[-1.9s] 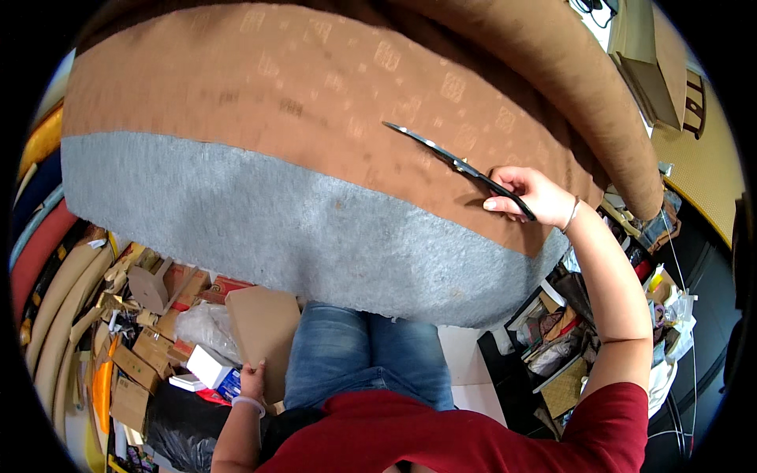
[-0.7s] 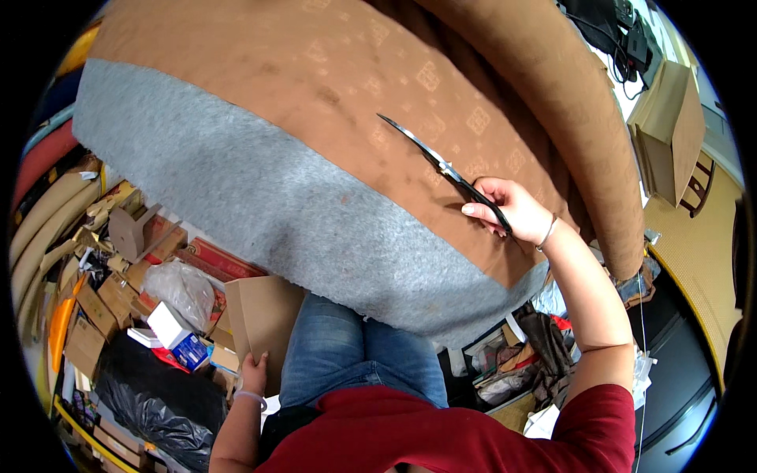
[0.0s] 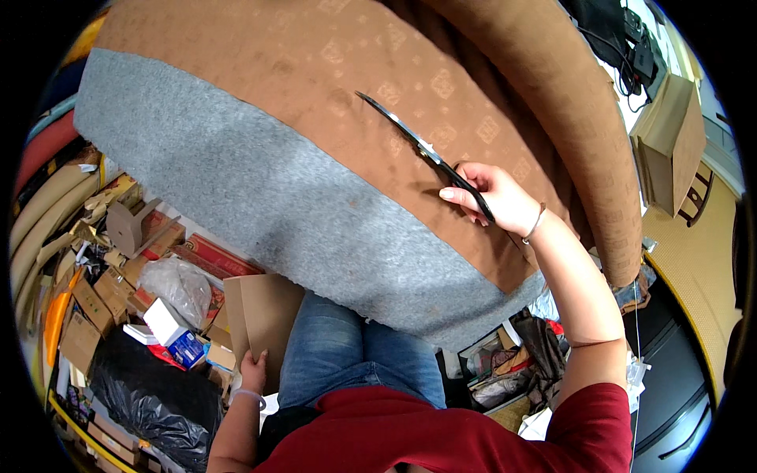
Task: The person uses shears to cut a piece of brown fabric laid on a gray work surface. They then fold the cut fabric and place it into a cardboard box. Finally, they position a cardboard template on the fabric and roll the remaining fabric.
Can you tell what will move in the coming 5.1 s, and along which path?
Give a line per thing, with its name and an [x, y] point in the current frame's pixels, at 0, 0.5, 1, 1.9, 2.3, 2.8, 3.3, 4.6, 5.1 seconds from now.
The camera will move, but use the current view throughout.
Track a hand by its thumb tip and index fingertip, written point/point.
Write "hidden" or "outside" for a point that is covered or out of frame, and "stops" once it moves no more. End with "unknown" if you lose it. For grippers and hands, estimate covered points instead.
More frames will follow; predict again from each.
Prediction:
black-handled shears: [431, 154] [425, 143] [401, 126] [368, 99] [358, 93] [342, 85] [319, 72] [274, 41] [259, 32]
smaller cardboard box frame: [260, 323] [263, 324] [266, 324] [267, 320] [265, 318] [231, 298] [202, 267] [206, 271] [208, 272]
left hand: [266, 352]/[262, 349] [267, 353]/[264, 350] [268, 352]/[266, 349] [272, 351]/[271, 349] [271, 350]/[269, 347] [231, 325]/[229, 325] [203, 301]/[202, 297] stops
right hand: [444, 195]/[465, 203] [438, 185]/[461, 192] [414, 172]/[438, 183] [379, 134]/[411, 147] [368, 126]/[398, 141] [353, 124]/[381, 132] [328, 106]/[355, 117] [278, 67]/[308, 74] [262, 58]/[292, 62]

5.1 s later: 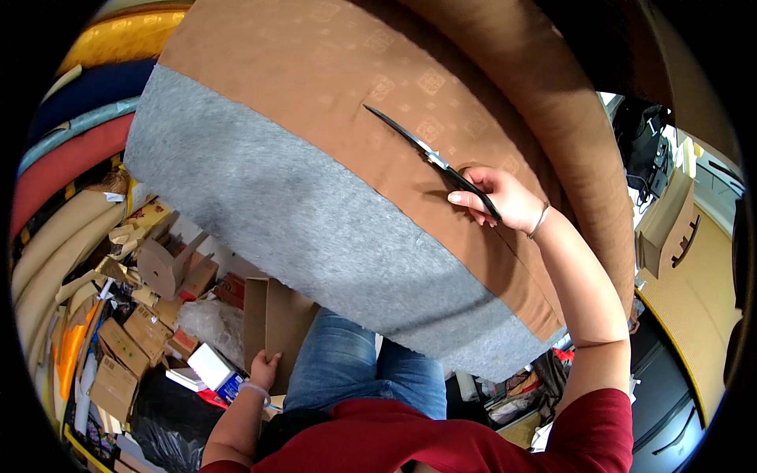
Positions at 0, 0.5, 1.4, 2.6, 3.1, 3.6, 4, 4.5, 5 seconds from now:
black-handled shears: [435, 158] [421, 142] [386, 118] [334, 78] [304, 66] [284, 57] [270, 56] [262, 45] [259, 43]
smaller cardboard box frame: [277, 326] [278, 325] [279, 325] [283, 326] [284, 325] [250, 313] [219, 295] [219, 291] [218, 288]
left hand: [279, 354]/[277, 351] [280, 356]/[278, 352] [283, 356]/[281, 354] [288, 357]/[287, 356] [289, 355]/[286, 355] [254, 342]/[253, 339] [218, 326]/[218, 323] [216, 320]/[217, 319] [217, 319]/[218, 318]
right hand: [450, 199]/[467, 206] [436, 182]/[454, 191] [401, 158]/[424, 168] [344, 110]/[378, 121] [313, 90]/[350, 106] [289, 80]/[328, 92] [273, 85]/[303, 99] [270, 72]/[301, 78] [266, 71]/[294, 79]

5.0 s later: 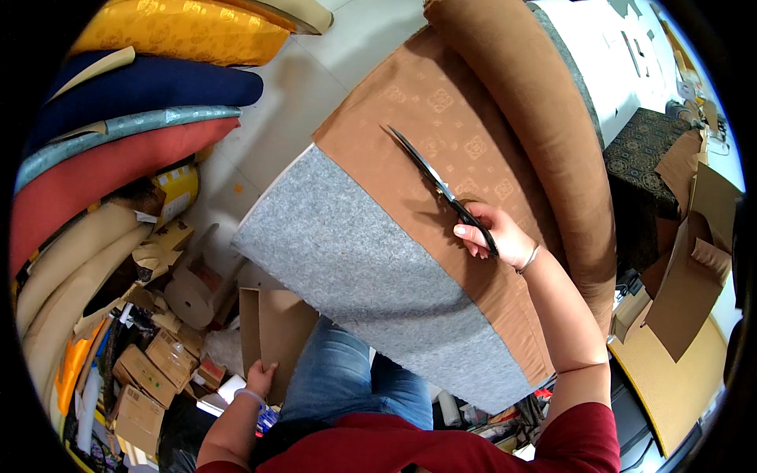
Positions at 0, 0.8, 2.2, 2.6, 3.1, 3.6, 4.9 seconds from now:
black-handled shears: [445, 190] [430, 180] [381, 138] [406, 151] [436, 350] [447, 349] [447, 349]
smaller cardboard box frame: [274, 335] [274, 333] [276, 335] [265, 340] [204, 357] [133, 444] hidden
left hand: [275, 364]/[273, 363] [274, 364]/[270, 360] [278, 365]/[275, 362] [261, 365]/[258, 359] [179, 354]/[180, 344] [89, 433]/[80, 401] unknown
right hand: [453, 230]/[463, 237] [442, 222]/[457, 231] [418, 167]/[445, 190] [420, 200]/[447, 210] [433, 353]/[441, 341] [457, 290]/[450, 291] unknown

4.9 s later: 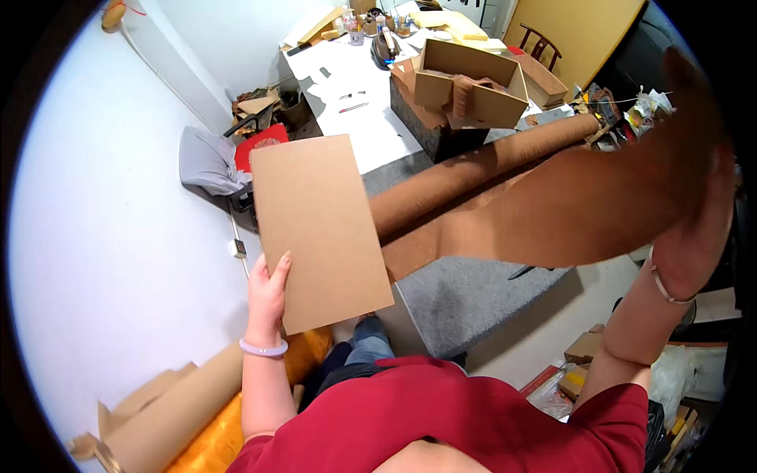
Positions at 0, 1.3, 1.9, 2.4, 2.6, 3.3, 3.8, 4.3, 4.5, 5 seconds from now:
smaller cardboard box frame: [319, 231] [308, 128] [289, 101] [305, 83] [314, 84] [325, 81] [328, 75] stops
larger cardboard box frame: [471, 85] [471, 85] [471, 87] [486, 109] [488, 110] [446, 172] hidden hidden hidden hidden
brown fabric strip: [568, 213] [267, 150] [274, 100] [296, 79] [303, 82] [321, 83] stops
wide brown fabric strip: [466, 92] [466, 92] [470, 85] [488, 110] [490, 111] [480, 113] hidden hidden hidden hidden
cardboard template with cutouts: hidden hidden [426, 59] [426, 59] [426, 59] [426, 59] [464, 86] [450, 96] [412, 93] [375, 124]
left hand: [287, 255]/[290, 246] [249, 155]/[246, 146] [259, 104]/[259, 99] [285, 89]/[285, 86] [295, 88]/[295, 85] [320, 87]/[319, 84] [448, 119]/[467, 107] [432, 135]/[452, 127] [384, 138]/[405, 129] [357, 167]/[365, 166]
right hand: [694, 164]/[698, 122] [374, 67]/[382, 68] [474, 90]/[499, 114] [495, 127]/[489, 132] [498, 126]/[494, 131] [410, 236]/[419, 241] unknown

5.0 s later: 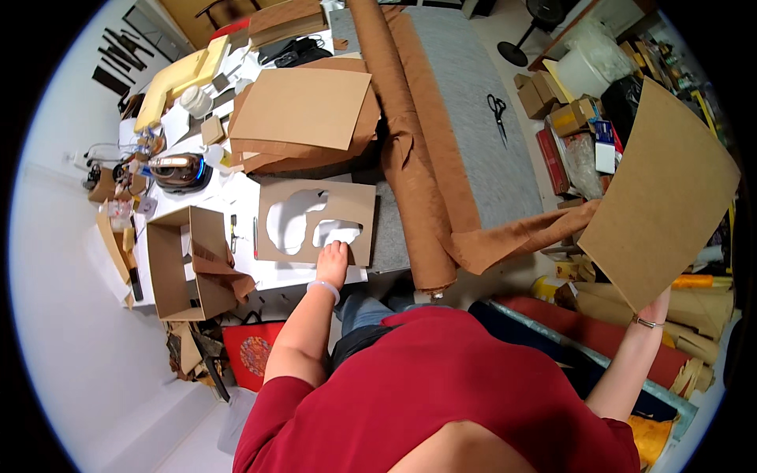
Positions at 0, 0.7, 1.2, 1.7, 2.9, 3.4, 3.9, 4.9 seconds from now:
larger cardboard box frame: hidden [637, 172] [593, 161] [544, 163] [526, 163] [444, 158] [432, 177] [478, 210]
wide brown fabric strip: hidden [492, 231] [505, 223] [441, 216] [472, 372] [503, 190] [490, 24] [520, 136]
cardboard template with cutouts: [316, 221] [340, 238] stops
left hand: [343, 258]/[344, 248] [455, 257]/[438, 207] [430, 214]/[441, 203] [375, 187]/[384, 189] outside unknown

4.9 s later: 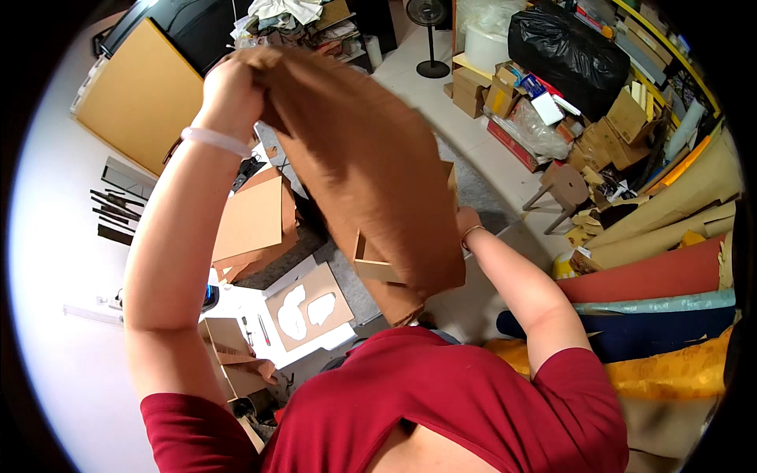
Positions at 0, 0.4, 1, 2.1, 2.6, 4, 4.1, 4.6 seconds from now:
larger cardboard box frame: [408, 236] [397, 236] [374, 215] [399, 209] [401, 202] [497, 266] [514, 275] [595, 291]
wide brown fabric strip: [367, 166] [300, 186] [395, 209] [324, 226] [351, 224] [459, 185] [478, 187] [605, 190]
cardboard template with cutouts: [309, 306] [309, 306] [309, 306] [309, 306] [309, 306] [323, 315] [311, 316] [379, 204]
left hand: [239, 57]/[248, 44] [243, 55]/[256, 47] [434, 253]/[442, 221] [260, 285]/[269, 280] outside/[194, 460] [300, 342]/[298, 345] [291, 343]/[290, 345] [336, 256]/[328, 264]
right hand: [445, 215]/[450, 218] [437, 221]/[439, 221] [394, 213]/[398, 217] [450, 199]/[448, 199] [451, 177]/[448, 176] [538, 296]/[536, 293] [554, 311]/[552, 308] [625, 323]/[622, 318]

